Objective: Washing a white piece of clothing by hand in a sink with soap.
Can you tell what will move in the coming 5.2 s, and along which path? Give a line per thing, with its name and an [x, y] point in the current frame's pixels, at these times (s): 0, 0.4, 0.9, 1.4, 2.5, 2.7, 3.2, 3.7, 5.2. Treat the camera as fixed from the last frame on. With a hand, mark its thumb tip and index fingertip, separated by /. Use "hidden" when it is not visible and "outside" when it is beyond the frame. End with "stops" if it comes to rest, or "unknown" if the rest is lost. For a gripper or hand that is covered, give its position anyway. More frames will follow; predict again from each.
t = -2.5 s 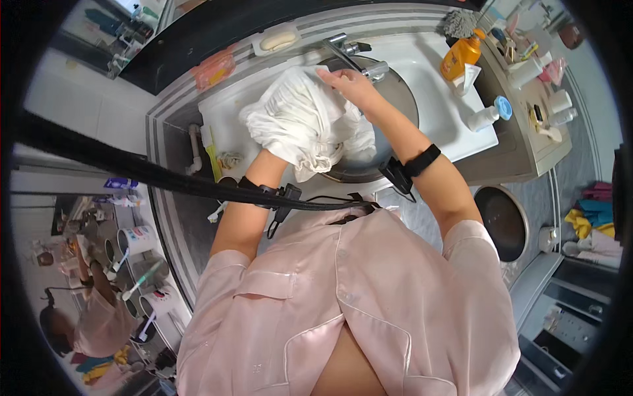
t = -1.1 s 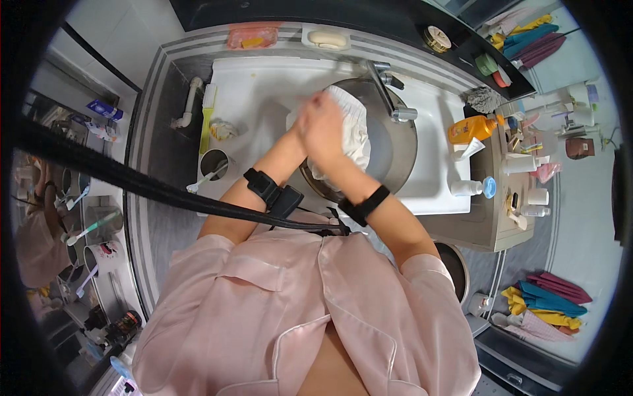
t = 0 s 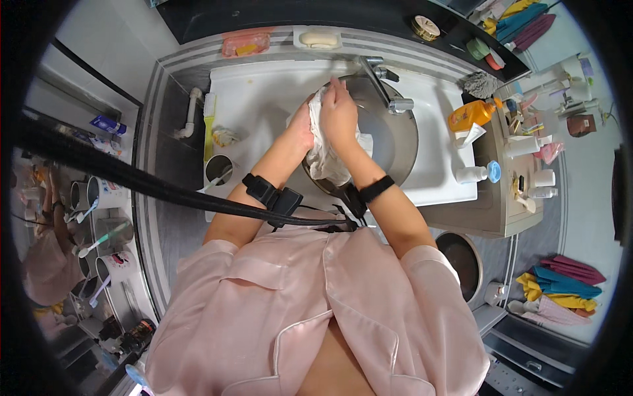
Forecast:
white garment: [324, 144] [326, 144] [330, 132] [318, 149] [306, 144] [297, 140] [325, 95] [334, 85] [306, 147]
left hand: [318, 93]/[333, 92] [320, 97]/[333, 97] [296, 89]/[306, 98] [303, 102]/[323, 98] [270, 116]/[289, 117] [267, 114]/[286, 109] [308, 46]/[331, 44] outside [264, 120]/[242, 122]
right hand: [321, 96]/[326, 85] [333, 87]/[330, 92] [354, 98]/[341, 98] [304, 95]/[310, 95] [252, 39]/[249, 36] [273, 58]/[271, 50] [330, 165]/[349, 121] [361, 141]/[350, 125] [362, 135]/[351, 133]

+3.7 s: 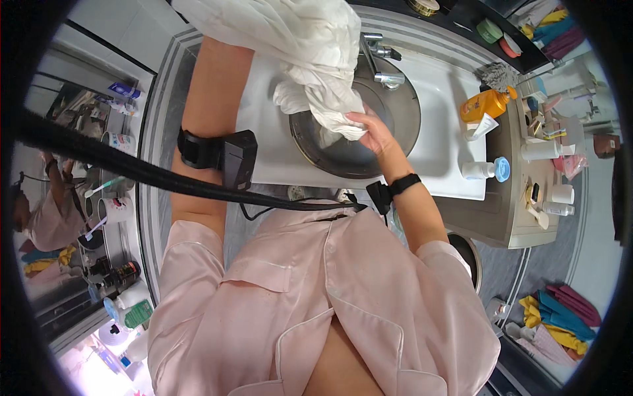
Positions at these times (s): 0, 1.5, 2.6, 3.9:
white garment: [307, 51] [302, 117] [300, 117] [293, 120]
left hand: outside [263, 88]/[245, 89] [331, 119]/[339, 117] [323, 117]/[338, 117]
right hand: [348, 112]/[344, 98] [362, 112]/[351, 109] [337, 104]/[346, 100] [338, 107]/[350, 103]

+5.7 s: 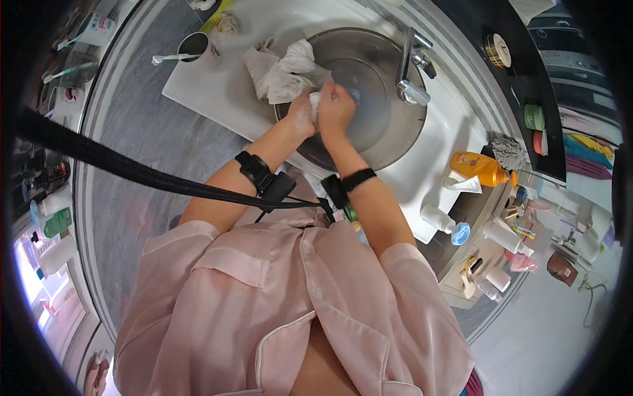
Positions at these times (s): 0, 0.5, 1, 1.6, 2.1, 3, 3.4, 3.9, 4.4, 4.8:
white garment: [287, 73] [288, 75] [284, 73] [281, 72] [281, 73] [286, 78] [277, 72] [272, 62] [303, 78] [290, 75]
left hand: [314, 88]/[326, 92] [313, 82]/[328, 86] [316, 80]/[328, 98] [318, 78]/[327, 91] [315, 83]/[327, 92] [319, 119]/[319, 107] [277, 92]/[296, 95] [241, 37]/[262, 30] [282, 52]/[294, 52] [220, 46]/[235, 54]
right hand: [329, 82]/[329, 91] [335, 80]/[340, 79] [298, 121]/[313, 133] [306, 90]/[311, 103] [308, 92]/[313, 103] [322, 90]/[333, 90] [285, 95]/[295, 89] [268, 41]/[316, 54] [343, 78]/[338, 83] [366, 50]/[358, 56]

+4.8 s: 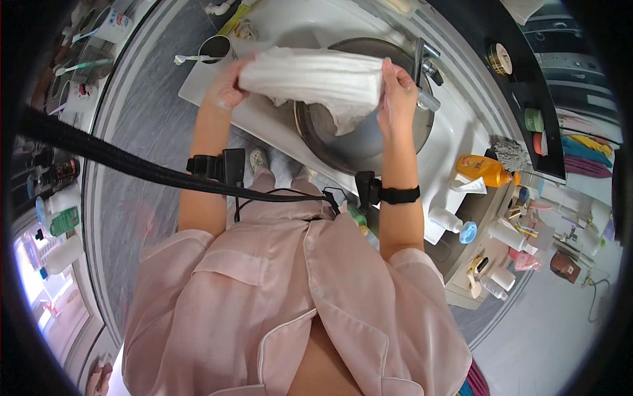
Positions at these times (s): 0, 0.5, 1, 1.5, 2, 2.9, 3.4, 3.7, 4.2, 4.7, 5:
white garment: [316, 81] [317, 64] [322, 81] [323, 71] [352, 75] [377, 76] [342, 77] [334, 79] [348, 82] [342, 74] [333, 68]
left hand: [248, 48]/[260, 57] [347, 84]/[347, 84] [331, 80]/[330, 82] [346, 106]/[365, 87] [357, 65]/[354, 67] [375, 19]/[380, 31] [354, 55]/[365, 59] [333, 54]/[348, 61] [349, 82]/[352, 80] [339, 79]/[342, 75] [350, 62]/[365, 69]
right hand: [388, 61]/[380, 66] [379, 35]/[366, 37] [377, 101]/[375, 105] [392, 90]/[394, 90] [374, 80]/[389, 66] [408, 94]/[404, 78] [371, 53]/[373, 61] [310, 78]/[315, 73] [324, 73]/[332, 76] [325, 76]/[331, 72] [343, 67]/[352, 71]

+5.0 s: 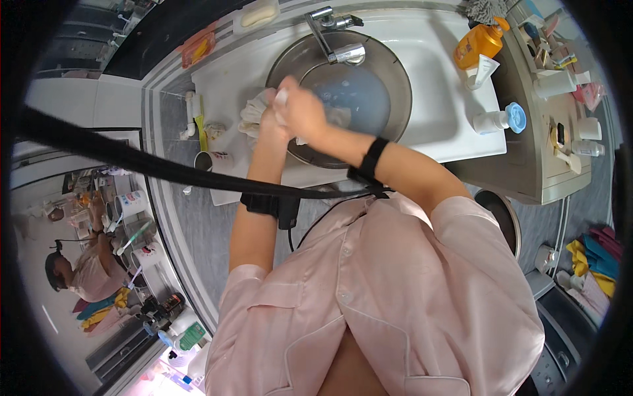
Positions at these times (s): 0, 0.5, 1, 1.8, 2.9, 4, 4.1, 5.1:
white garment: [269, 109] [268, 112] [266, 110] [291, 112] [288, 116] [288, 114] [287, 115] [275, 109]
left hand: [276, 91]/[290, 85] [280, 92]/[294, 88] [298, 113]/[301, 101] [296, 91]/[304, 84] [295, 98]/[305, 88] [284, 115]/[286, 107] [283, 115]/[286, 106] [240, 101]/[260, 93]
right hand: [273, 103]/[283, 96] [272, 103]/[286, 97] [278, 94]/[278, 93] [287, 77]/[289, 80] [288, 78]/[297, 86] [301, 68]/[306, 73] [303, 69]/[309, 73] [287, 105]/[283, 83]

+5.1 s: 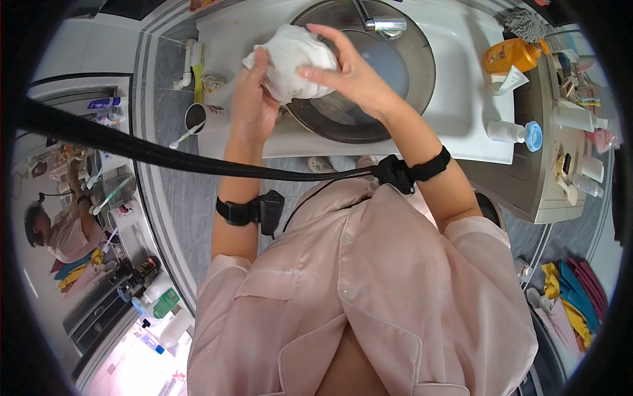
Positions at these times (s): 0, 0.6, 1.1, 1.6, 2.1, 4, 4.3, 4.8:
white garment: [295, 65] [309, 62] [316, 70] [318, 76] [317, 78] [294, 73] stops
left hand: [256, 48]/[280, 45] [272, 51]/[283, 44] [292, 70]/[295, 57] [305, 67]/[304, 56] [315, 72]/[308, 60] [252, 67]/[252, 58] [249, 68]/[249, 60] [255, 68]/[254, 59]
right hand: [312, 63]/[310, 39] [342, 38]/[335, 21] [352, 51]/[341, 42] [323, 76]/[326, 59] [331, 64]/[327, 60] [356, 51]/[343, 56] [356, 51]/[342, 57] [332, 57]/[327, 66]

